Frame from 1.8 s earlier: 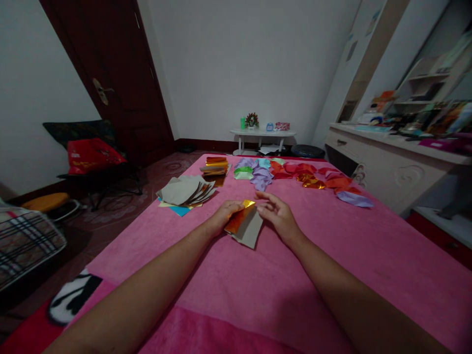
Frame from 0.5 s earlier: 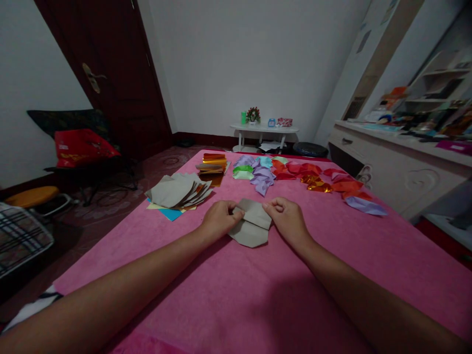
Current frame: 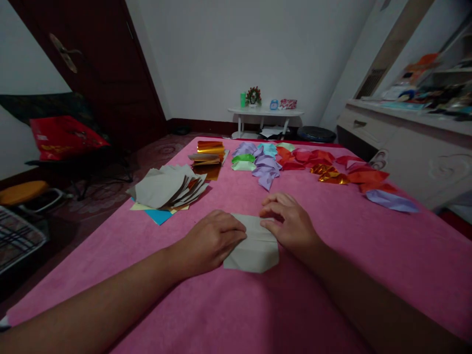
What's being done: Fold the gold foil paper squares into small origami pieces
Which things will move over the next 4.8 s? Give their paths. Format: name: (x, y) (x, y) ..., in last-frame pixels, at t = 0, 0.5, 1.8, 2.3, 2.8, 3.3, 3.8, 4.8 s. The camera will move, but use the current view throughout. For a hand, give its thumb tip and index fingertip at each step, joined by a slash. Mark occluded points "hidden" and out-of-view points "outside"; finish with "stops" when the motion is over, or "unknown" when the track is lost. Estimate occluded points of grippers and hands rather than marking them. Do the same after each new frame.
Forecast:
gold foil paper with gray backing: (253, 242) (249, 240) (260, 237) (254, 233) stops
left hand: (240, 243)/(253, 241) (229, 261)/(250, 244) (255, 249)/(257, 249) (246, 262)/(257, 259) (245, 266)/(255, 257) (247, 256)/(254, 254) (247, 249)/(249, 252) (249, 248)/(250, 251)
right hand: (266, 220)/(262, 220) (278, 260)/(267, 256) (282, 240)/(270, 243) (278, 257)/(264, 262) (272, 264)/(261, 257) (263, 255)/(261, 260) (265, 258)/(267, 262) (277, 266)/(268, 263)

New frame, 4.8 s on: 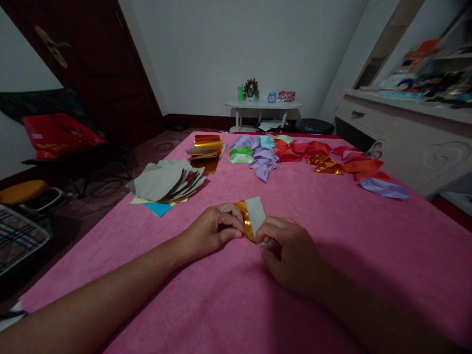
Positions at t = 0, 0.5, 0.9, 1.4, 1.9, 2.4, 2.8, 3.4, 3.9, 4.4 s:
right hand: (272, 250)/(264, 247) (265, 244)/(268, 250) (265, 243)/(269, 250) (263, 239)/(267, 249) (262, 240)/(266, 249) (263, 248)/(262, 248) (263, 254)/(264, 262) (260, 258)/(259, 267) (263, 257)/(257, 261) (263, 255)/(254, 253)

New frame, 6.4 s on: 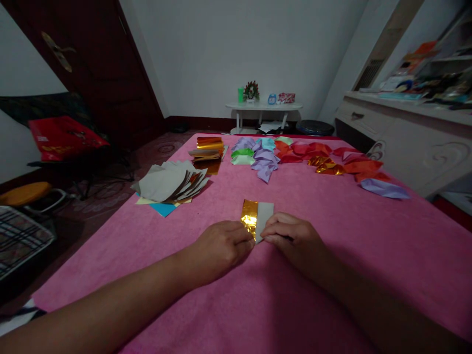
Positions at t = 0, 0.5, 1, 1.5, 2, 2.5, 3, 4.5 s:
left hand: (254, 247)/(254, 248) (248, 244)/(257, 245) (243, 242)/(258, 242) (244, 244)/(255, 246) (245, 247)/(257, 245) (251, 252)/(262, 243) (252, 252)/(263, 245) (245, 236)/(255, 234)
right hand: (269, 234)/(262, 241) (265, 230)/(264, 235) (268, 230)/(268, 234) (271, 232)/(270, 237) (269, 229)/(272, 238) (270, 229)/(272, 236) (268, 228)/(271, 236) (271, 239)/(258, 230)

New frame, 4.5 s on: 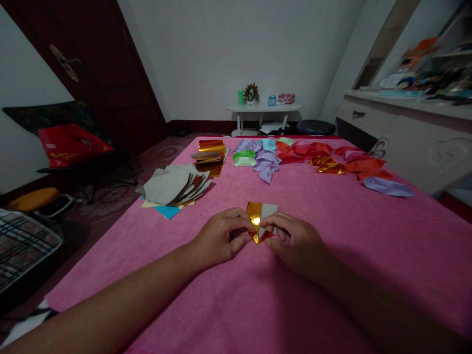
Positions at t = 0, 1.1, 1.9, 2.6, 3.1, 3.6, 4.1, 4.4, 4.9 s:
left hand: (249, 237)/(259, 235) (249, 238)/(254, 244) (258, 259)/(250, 261) (255, 247)/(258, 252) (254, 242)/(251, 247) (255, 245)/(251, 248) (252, 243)/(250, 250) (250, 244)/(247, 248) (244, 238)/(252, 243)
right hand: (274, 239)/(261, 230) (267, 243)/(262, 237) (276, 255)/(273, 260) (276, 254)/(273, 261) (272, 251)/(271, 260) (275, 251)/(272, 258) (273, 249)/(272, 258) (272, 249)/(273, 258) (273, 252)/(260, 254)

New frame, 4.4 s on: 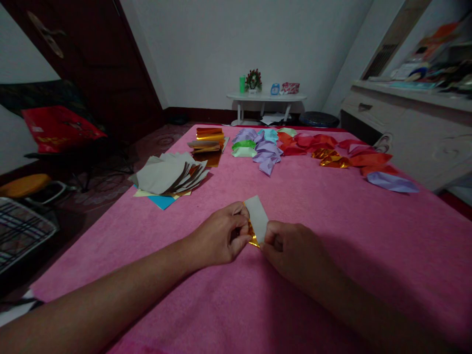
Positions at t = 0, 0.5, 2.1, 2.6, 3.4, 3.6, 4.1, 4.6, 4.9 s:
left hand: (248, 238)/(244, 242) (242, 231)/(250, 237) (257, 247)/(256, 249) (251, 247)/(254, 251) (241, 245)/(264, 248) (240, 245)/(264, 247) (240, 246)/(265, 248) (242, 247)/(259, 248) (247, 248)/(265, 246)
right hand: (270, 243)/(270, 252) (271, 246)/(257, 247) (267, 232)/(266, 241) (266, 232)/(263, 238) (268, 239)/(264, 244) (268, 237)/(264, 241) (266, 236)/(264, 242) (267, 232)/(271, 238) (267, 232)/(269, 237)

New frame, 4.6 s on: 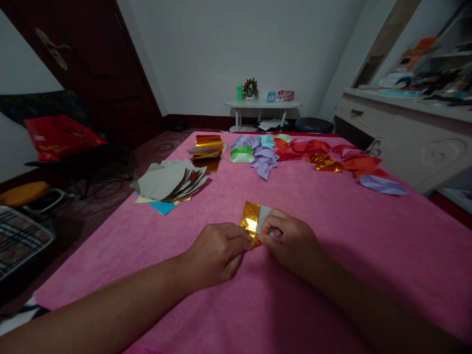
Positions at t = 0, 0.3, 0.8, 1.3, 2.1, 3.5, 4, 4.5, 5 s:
gold foil paper with gray backing: (256, 224) (256, 223) (257, 224) (260, 226) (268, 208) (276, 216) (275, 218) (247, 215) (247, 226)
left hand: (241, 249)/(257, 250) (246, 250)/(263, 249) (253, 256)/(258, 252) (257, 252)/(257, 251) (258, 202)/(251, 209) (276, 208)/(273, 209) (275, 201)/(270, 214) (253, 197)/(251, 204) (258, 210)/(256, 210)
right hand: (265, 235)/(268, 241) (265, 234)/(267, 240) (272, 228)/(272, 228) (252, 208)/(255, 208) (280, 195)/(283, 199) (276, 192)/(275, 201) (275, 195)/(274, 202) (273, 207)/(261, 189) (261, 233)/(254, 242)

